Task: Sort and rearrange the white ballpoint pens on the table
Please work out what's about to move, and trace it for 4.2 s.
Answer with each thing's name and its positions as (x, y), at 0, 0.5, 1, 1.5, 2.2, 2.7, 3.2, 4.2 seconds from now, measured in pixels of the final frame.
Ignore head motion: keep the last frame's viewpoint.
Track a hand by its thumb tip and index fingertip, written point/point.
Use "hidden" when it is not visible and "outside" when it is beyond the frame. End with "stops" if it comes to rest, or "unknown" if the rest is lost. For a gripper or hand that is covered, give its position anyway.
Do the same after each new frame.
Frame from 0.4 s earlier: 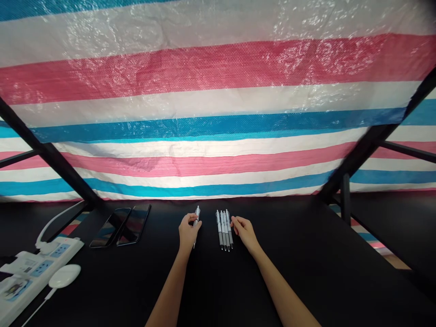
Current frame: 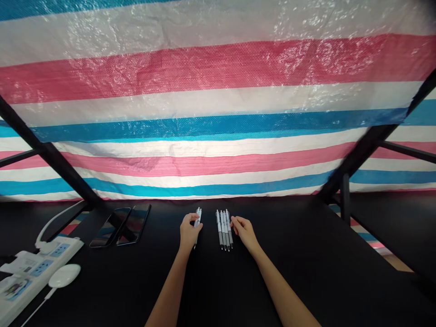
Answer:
left hand: (200, 223)/(199, 219) (200, 223)/(200, 220) (201, 222)/(201, 220) (201, 221)/(201, 221) (224, 232)/(228, 222) (215, 224)/(218, 220) (213, 222)/(216, 217) (212, 223)/(214, 220)
right hand: (232, 216)/(232, 228) (228, 225)/(228, 230) (232, 227)/(229, 228) (234, 228)/(230, 229) (230, 230)/(229, 232) (236, 216)/(231, 219) (232, 220)/(229, 224) (233, 221)/(228, 221)

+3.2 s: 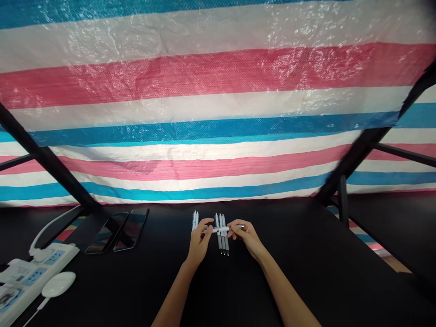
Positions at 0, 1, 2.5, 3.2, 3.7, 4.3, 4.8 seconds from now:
white ballpoint pen with grey grip: (226, 229) (223, 226) (223, 225) (222, 225) (222, 225) (211, 222) (215, 224)
left hand: (212, 225)/(214, 221) (211, 226)/(212, 223) (206, 224)/(208, 223) (203, 223)/(207, 226) (202, 222)/(206, 226) (187, 217)/(194, 222) (191, 218)/(197, 222)
right hand: (231, 224)/(227, 228) (232, 224)/(227, 225) (233, 222)/(228, 224) (233, 222)/(228, 223) (233, 222)/(228, 224) (238, 219)/(235, 223) (237, 221)/(233, 224)

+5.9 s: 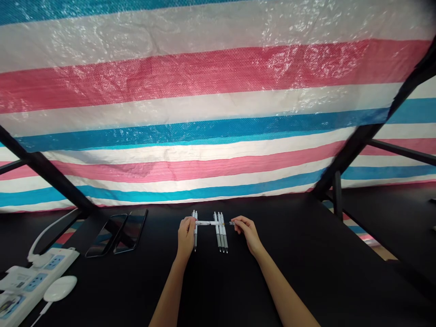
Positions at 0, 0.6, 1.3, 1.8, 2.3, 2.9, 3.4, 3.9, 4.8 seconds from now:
left hand: (193, 218)/(198, 225) (205, 222)/(207, 228) (196, 219)/(199, 226) (194, 218)/(198, 225) (203, 221)/(206, 226) (204, 222)/(207, 225) (205, 224)/(209, 223) (206, 225)/(207, 221) (204, 223)/(203, 224)
right hand: (234, 219)/(231, 222) (233, 220)/(229, 222) (237, 219)/(234, 222) (240, 218)/(237, 220) (232, 221)/(229, 222) (230, 222)/(229, 222) (231, 219)/(229, 223) (231, 218)/(227, 224) (224, 228)/(224, 225)

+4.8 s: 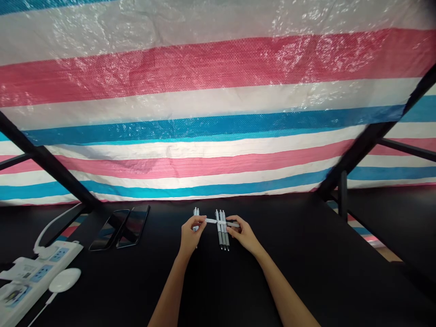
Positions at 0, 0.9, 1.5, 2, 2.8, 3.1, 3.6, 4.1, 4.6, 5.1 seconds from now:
white ballpoint pen with grey grip: (221, 223) (222, 224) (222, 225) (223, 225) (223, 225) (223, 226) (210, 229) (207, 230) (201, 226) (202, 225)
left hand: (205, 221)/(205, 221) (206, 221)/(205, 221) (207, 222)/(206, 222) (207, 222)/(206, 223) (208, 222)/(207, 223) (208, 222)/(206, 224) (205, 216)/(202, 209) (199, 215)/(196, 210) (193, 213)/(188, 206) (191, 213)/(188, 209)
right hand: (226, 226)/(226, 223) (226, 226)/(228, 228) (226, 227)/(228, 227) (229, 221)/(230, 233) (228, 224)/(232, 233) (228, 224)/(230, 236) (226, 222)/(222, 234) (252, 209)/(245, 216) stops

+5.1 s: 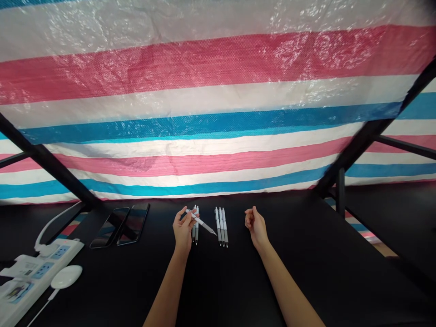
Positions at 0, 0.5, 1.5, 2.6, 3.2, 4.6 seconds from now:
white ballpoint pen with grey grip: (197, 226) (197, 226) (197, 226) (197, 226) (200, 225) (203, 216)
white ballpoint pen with grey grip: (202, 223) (200, 223) (194, 225) (189, 227) (192, 218) (193, 221)
white ballpoint pen with grey grip: (193, 226) (193, 226) (193, 226) (193, 226) (196, 219) (199, 213)
white ballpoint pen with grey grip: (218, 226) (218, 226) (218, 226) (218, 226) (218, 226) (228, 217)
white ballpoint pen with grey grip: (221, 227) (221, 227) (221, 227) (221, 227) (221, 227) (229, 221)
white ballpoint pen with grey grip: (225, 227) (225, 227) (225, 227) (225, 227) (228, 226) (233, 220)
left hand: (191, 211)/(187, 207) (189, 210)/(186, 206) (188, 210)/(181, 206) (193, 219)/(189, 209) (196, 217)/(195, 210) (203, 221)/(206, 213)
right hand: (253, 205)/(246, 212) (254, 205)/(246, 213) (243, 209)/(244, 213) (227, 227)/(224, 228) (229, 227)/(226, 228) (230, 224)/(229, 219)

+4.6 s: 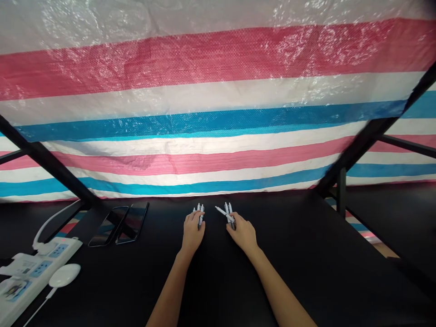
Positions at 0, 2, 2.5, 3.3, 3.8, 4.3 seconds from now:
white ballpoint pen with grey grip: (228, 216) (220, 226) (220, 238) (216, 224) stops
right hand: (230, 223)/(229, 218) (228, 218)/(226, 225) (217, 225)/(219, 242) (229, 218)/(225, 214) stops

